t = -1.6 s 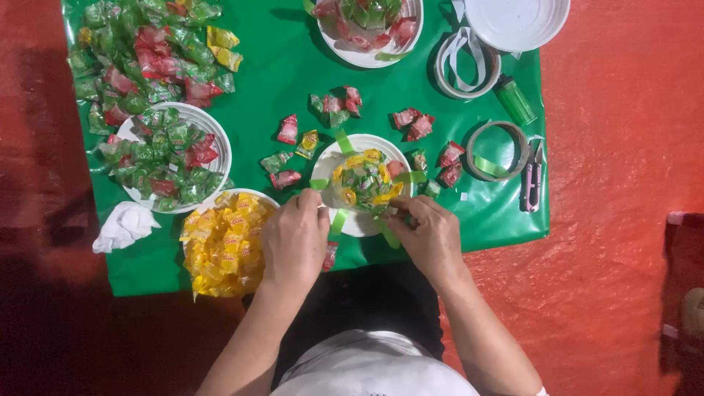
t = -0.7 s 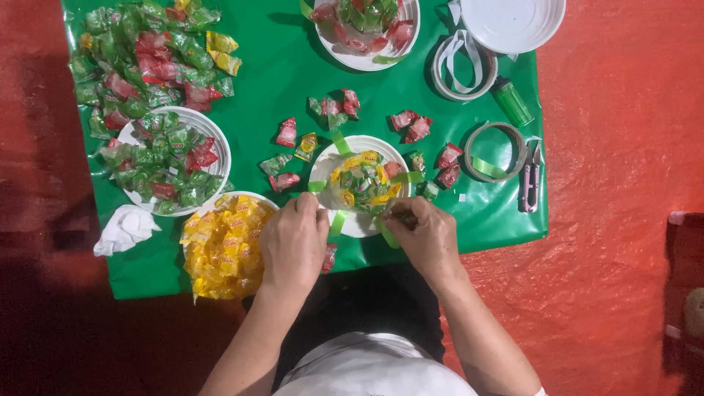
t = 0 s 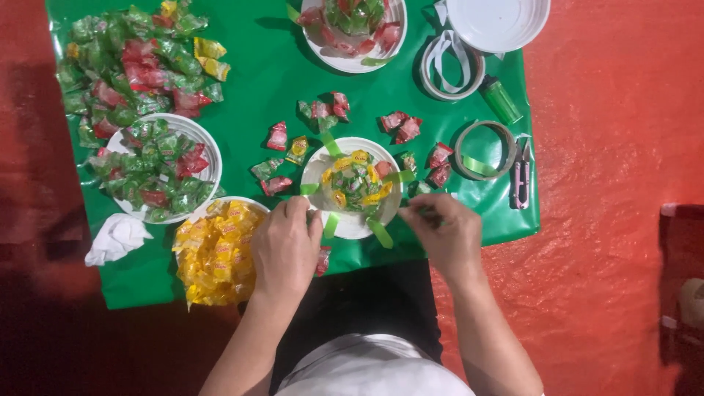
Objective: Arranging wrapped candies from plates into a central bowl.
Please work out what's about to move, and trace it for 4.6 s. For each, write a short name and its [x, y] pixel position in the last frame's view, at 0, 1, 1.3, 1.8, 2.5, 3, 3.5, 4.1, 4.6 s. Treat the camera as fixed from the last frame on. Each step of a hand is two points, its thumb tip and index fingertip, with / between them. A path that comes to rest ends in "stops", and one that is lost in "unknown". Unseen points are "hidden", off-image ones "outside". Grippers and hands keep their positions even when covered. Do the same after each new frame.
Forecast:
white plate with candy arrangement and green ribbons: [351, 188] [351, 188] [351, 188] [351, 188] [351, 188] [364, 187] [365, 191] [358, 193] [364, 195]
green wrapped candy: [421, 189] [426, 192] [437, 192] [426, 212] [430, 214] [428, 207] [430, 193] [433, 186] [429, 203]
left hand: [314, 209]/[305, 210] [315, 214]/[309, 208] [317, 217]/[310, 208] [313, 220]/[305, 205] [305, 183]/[313, 164] [311, 167]/[319, 156] [308, 180]/[313, 177] [299, 202]/[302, 195] [303, 222]/[305, 207]
right hand: [407, 212]/[411, 203] [420, 206]/[426, 188] [433, 202]/[440, 184] [439, 219]/[434, 205] [438, 203]/[432, 203] [446, 199]/[434, 200] [447, 184]/[437, 185] [445, 178]/[437, 178] [443, 191]/[435, 186]

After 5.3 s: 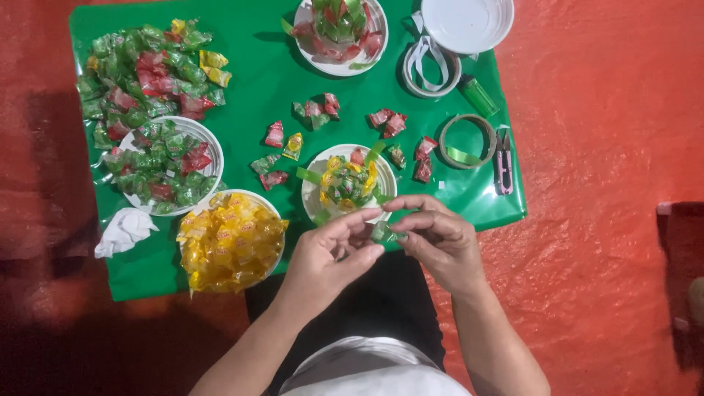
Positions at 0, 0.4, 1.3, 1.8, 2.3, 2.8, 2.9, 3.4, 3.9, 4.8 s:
green wrapped candy: [383, 232] [382, 232] [414, 223] [393, 208] [374, 208] [368, 211] [373, 213] [422, 180] [414, 185] [414, 185]
left hand: [378, 255]/[379, 215] [378, 243]/[374, 218] [301, 223]/[295, 198] [302, 223]/[298, 198] [316, 256]/[316, 234] [309, 215]/[299, 197] [310, 216]/[300, 199] [306, 222]/[300, 204] [317, 273]/[314, 260] [238, 258]/[207, 235]
right hand: [395, 233]/[391, 226] [393, 241]/[392, 217] [401, 225]/[401, 207] [402, 210]/[402, 202] [392, 219]/[385, 209] [386, 216]/[376, 215] [388, 219]/[382, 217] [430, 191]/[434, 185] [448, 182]/[444, 174] [334, 262]/[323, 240]

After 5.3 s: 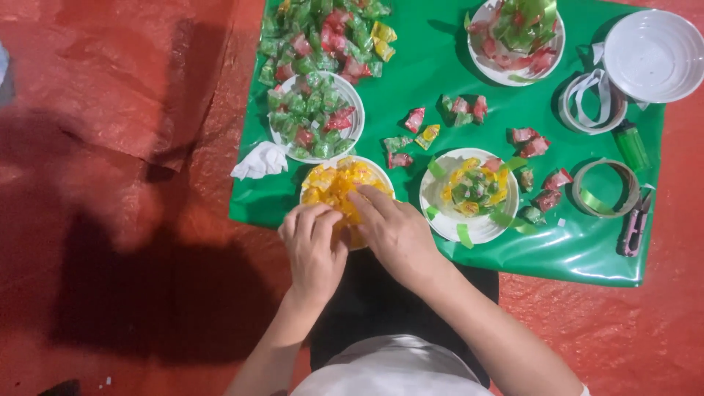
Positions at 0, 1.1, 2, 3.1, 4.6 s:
yellow wrapped candy: hidden [355, 249] [498, 262] [502, 234] [493, 237]
left hand: [347, 229]/[346, 214] [345, 266]/[351, 243] [479, 259]/[478, 231] [423, 219]/[418, 197] [422, 209]/[421, 188]
right hand: [362, 222]/[352, 192] [377, 250]/[371, 235] [504, 275]/[511, 257] [507, 248]/[501, 243] [495, 246]/[501, 230]

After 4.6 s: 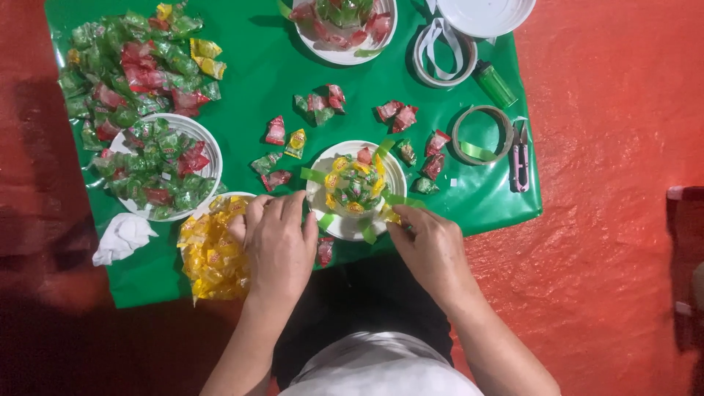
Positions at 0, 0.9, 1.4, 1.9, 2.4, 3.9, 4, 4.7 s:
yellow wrapped candy: [391, 217] [384, 214] [381, 214] [385, 212] [384, 208] stops
right hand: [394, 226]/[396, 207] [386, 224]/[391, 206] [381, 224]/[388, 203] [381, 225]/[395, 200] [382, 219]/[391, 209] stops

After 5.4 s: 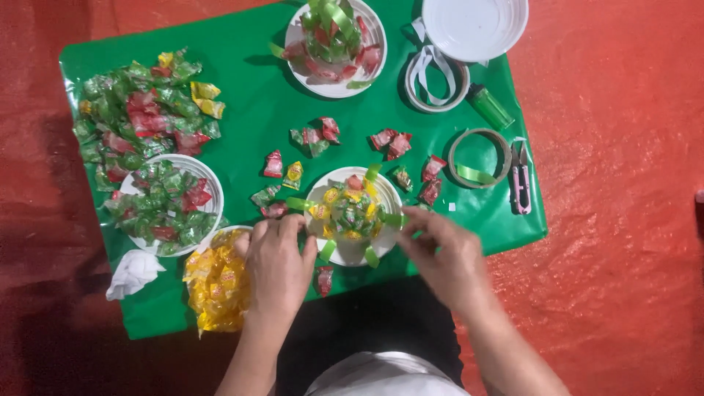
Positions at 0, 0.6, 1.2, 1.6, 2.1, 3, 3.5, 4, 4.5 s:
right hand: [401, 239]/[402, 223] [375, 186]/[378, 182] [378, 189]/[377, 181] [378, 189]/[376, 181] [386, 199]/[384, 193] [388, 211]/[383, 206] [397, 208]/[386, 203] [390, 208]/[378, 198] [393, 209]/[380, 198]

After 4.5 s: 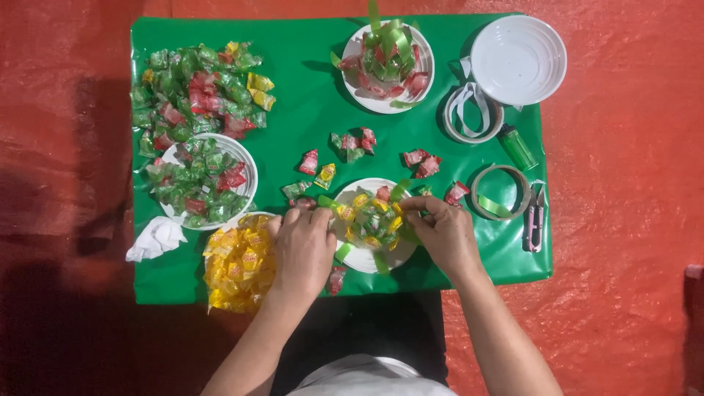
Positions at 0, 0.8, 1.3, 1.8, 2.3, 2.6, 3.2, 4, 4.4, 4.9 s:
left hand: [330, 232]/[330, 215] [330, 228]/[329, 210] [333, 201]/[338, 182] [345, 209]/[351, 192] [345, 215]/[354, 195] [334, 209]/[346, 181] [344, 202]/[363, 181] [288, 237]/[295, 212] [279, 262]/[278, 246] [291, 263]/[288, 246]
right hand: [413, 219]/[402, 207] [433, 210]/[424, 196] [433, 212]/[428, 197] [428, 211]/[425, 199] [426, 212]/[423, 202] [429, 211]/[430, 212] [420, 207]/[417, 208] [426, 246]/[437, 248] [364, 308]/[366, 301] [342, 314]/[341, 306]

